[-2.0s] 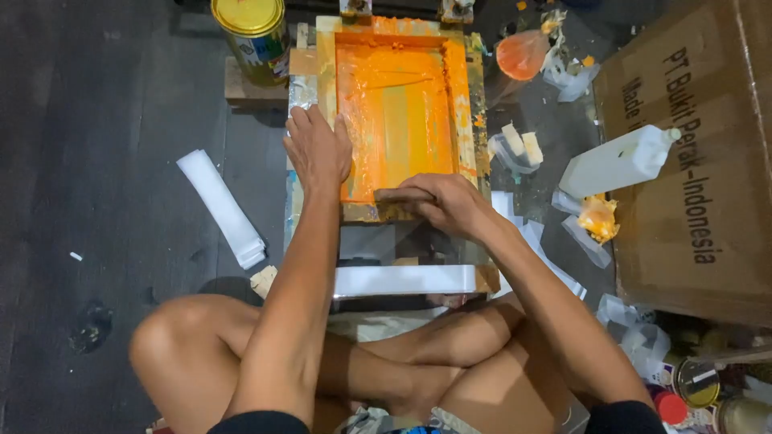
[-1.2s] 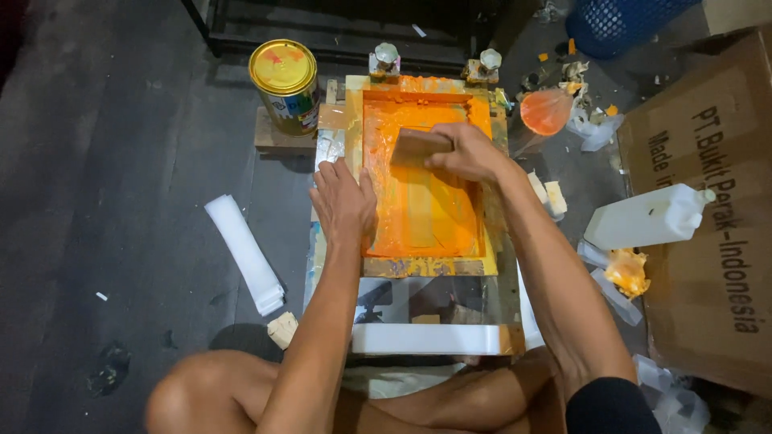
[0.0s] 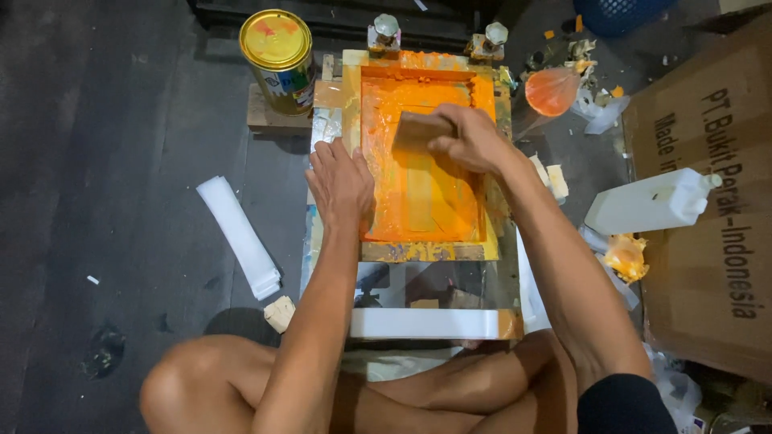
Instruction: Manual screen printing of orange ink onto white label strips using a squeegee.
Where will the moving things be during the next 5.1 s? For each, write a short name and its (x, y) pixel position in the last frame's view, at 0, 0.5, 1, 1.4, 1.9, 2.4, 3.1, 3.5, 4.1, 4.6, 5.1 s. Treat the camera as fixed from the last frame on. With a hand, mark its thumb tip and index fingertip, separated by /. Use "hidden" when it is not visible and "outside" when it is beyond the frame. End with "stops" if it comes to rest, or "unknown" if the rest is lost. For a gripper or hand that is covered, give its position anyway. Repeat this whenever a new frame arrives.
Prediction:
wooden squeegee: (425, 131) (431, 240) (426, 181) (422, 163) (436, 233) (428, 132) (435, 229) (428, 136) (436, 248) (428, 154) (425, 228)
right hand: (437, 142)/(427, 128) (455, 253)/(434, 236) (429, 191)/(423, 162) (435, 177)/(426, 157) (449, 238)/(431, 223) (427, 145)/(428, 121) (447, 239)/(429, 223) (433, 146)/(426, 127) (452, 257)/(432, 242) (430, 171)/(428, 143) (430, 234)/(426, 220)

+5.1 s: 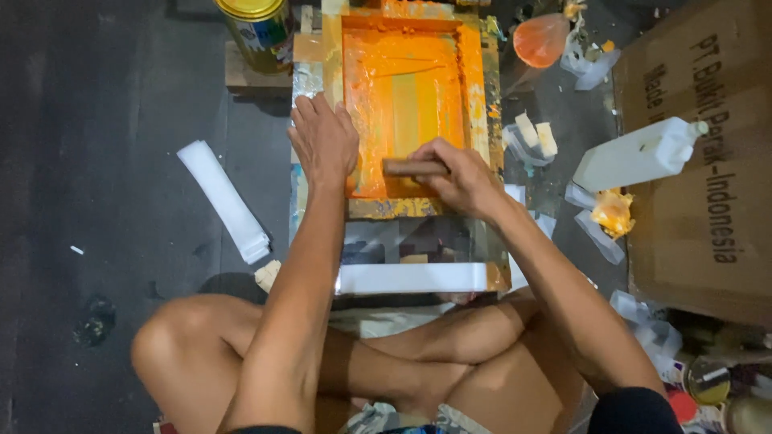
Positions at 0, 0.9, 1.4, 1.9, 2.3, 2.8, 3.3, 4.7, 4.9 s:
wooden squeegee: (415, 169) (408, 84) (430, 198) (413, 68) (416, 172) (418, 160) (414, 93) (436, 180) (455, 193)
right hand: (420, 175)/(416, 161) (415, 110)/(411, 91) (431, 195)/(421, 176) (414, 91)/(413, 67) (420, 179)/(416, 164) (424, 158)/(413, 141) (413, 118)/(411, 100) (433, 187)/(423, 170) (437, 189)/(431, 163)

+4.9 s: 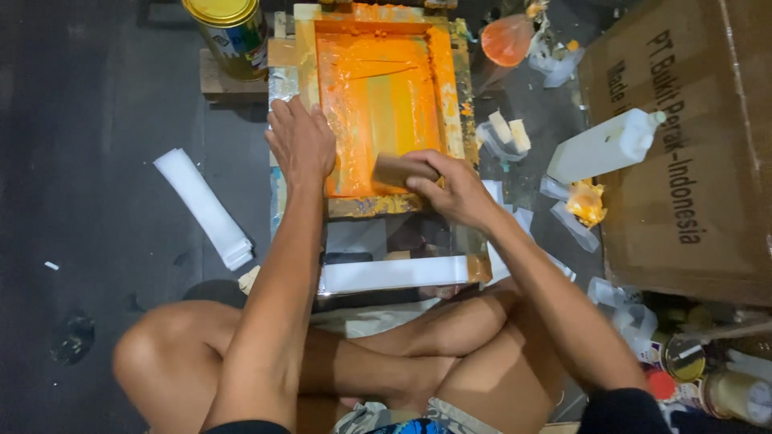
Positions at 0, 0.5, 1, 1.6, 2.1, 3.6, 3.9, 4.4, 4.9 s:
wooden squeegee: (404, 172) (456, 145) (453, 153) stops
wooden printing screen with orange ink: (379, 108) (381, 109) (377, 100) (381, 39) (383, 68) (374, 121) stops
white label strip: hidden hidden hidden (378, 198) (385, 251) (180, 206) (173, 200) (140, 169) (195, 203)
left hand: (316, 105)/(300, 102) (319, 146)/(302, 131) (333, 219)/(301, 179) (314, 130)/(264, 99) (334, 166)/(287, 122) (166, 216)/(179, 222) (170, 214)/(181, 222) (179, 220)/(184, 224) (176, 218)/(177, 216)
right hand: (409, 184)/(402, 159) (460, 155)/(476, 138) (451, 228)/(449, 217) (379, 249)/(391, 224) (433, 273)/(421, 254) (209, 228)/(206, 206) (222, 202)/(225, 190) (192, 192)/(202, 172) (231, 235)/(232, 223)

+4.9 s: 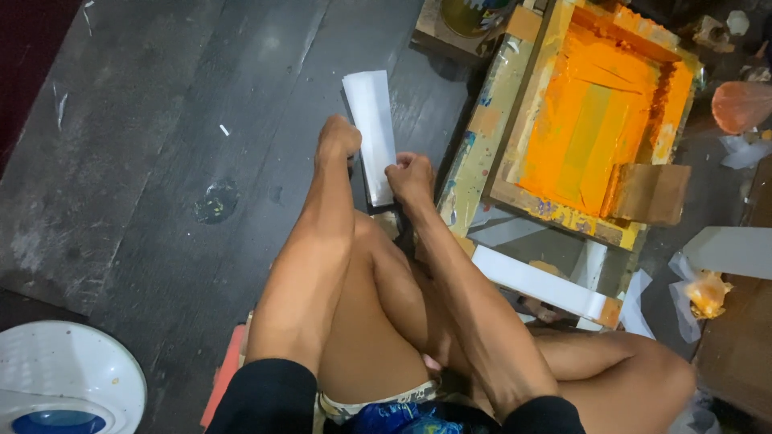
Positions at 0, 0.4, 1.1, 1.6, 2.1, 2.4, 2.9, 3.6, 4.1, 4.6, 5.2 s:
wooden printing screen with orange ink: (597, 121) (597, 121) (597, 121) (597, 121) (597, 121) (597, 121) (597, 121) (597, 121) (669, 100) (706, 77) (712, 85)
white label strip: (380, 127) (381, 124) (370, 136) (370, 139) (393, 155) (393, 155) (393, 155) hidden hidden hidden hidden
white label strip: hidden hidden hidden hidden (524, 300) (530, 300) (566, 296) (588, 285) (609, 235) (599, 197) (600, 192)
left hand: (349, 132)/(343, 130) (358, 135)/(349, 118) (365, 134)/(350, 114) (366, 129)/(341, 114) (502, 266)/(508, 246) (493, 301)/(500, 280) (546, 271)/(558, 274) (498, 203)/(496, 184) (598, 174)/(573, 141) (641, 138)/(612, 98) (638, 141)/(611, 104)
right hand: (392, 170)/(394, 160) (395, 171)/(391, 157) (399, 168)/(391, 178) (404, 154)/(395, 152) (586, 303)/(580, 288) (548, 312)/(562, 297) (560, 303)/(574, 291) (650, 335)/(642, 315) (612, 302)/(635, 271) (556, 257)/(568, 237) (554, 246)/(571, 221)

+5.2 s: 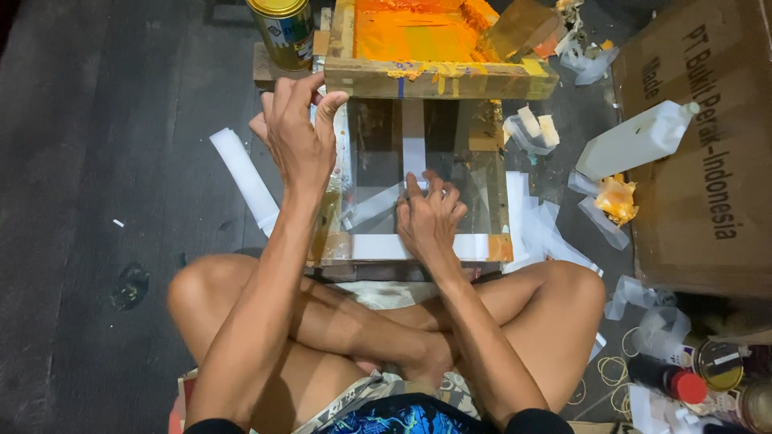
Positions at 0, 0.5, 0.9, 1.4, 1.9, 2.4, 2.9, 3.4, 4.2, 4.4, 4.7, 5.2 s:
wooden squeegee: (521, 30) (521, 30) (521, 30) (521, 30) (475, 89) (409, 22) (413, 77) (402, 44) (398, 42) (405, 56) (403, 20) (391, 38)
wooden printing screen with orange ink: (422, 28) (419, 44) (410, 87) stops
left hand: (350, 93)/(330, 75) (349, 113)/(328, 99) (351, 181)/(337, 167) (360, 181)/(342, 168) (366, 95)/(344, 103) (358, 102)/(345, 108) stops
right hand: (405, 202)/(409, 176) (418, 215)/(417, 196) (419, 217)/(420, 200) (423, 213)/(425, 196) (464, 134)/(483, 128) (419, 83)/(409, 69) (437, 167)/(418, 156) (421, 114)/(415, 98) (444, 161)/(422, 147) (430, 147)/(420, 138) (421, 90)/(417, 78) (434, 138)/(413, 123)

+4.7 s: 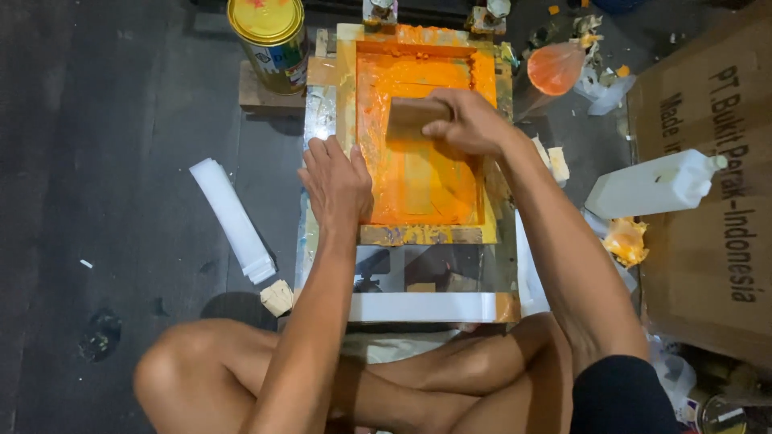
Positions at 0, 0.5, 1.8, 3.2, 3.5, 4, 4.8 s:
wooden squeegee: (420, 119) (423, 193) (423, 203) (428, 217) (431, 210) (421, 91) (428, 221)
right hand: (428, 134)/(424, 119) (443, 200)/(419, 183) (447, 213)/(427, 198) (451, 224)/(430, 208) (449, 215)/(427, 197) (433, 108)/(431, 89) (456, 222)/(429, 206)

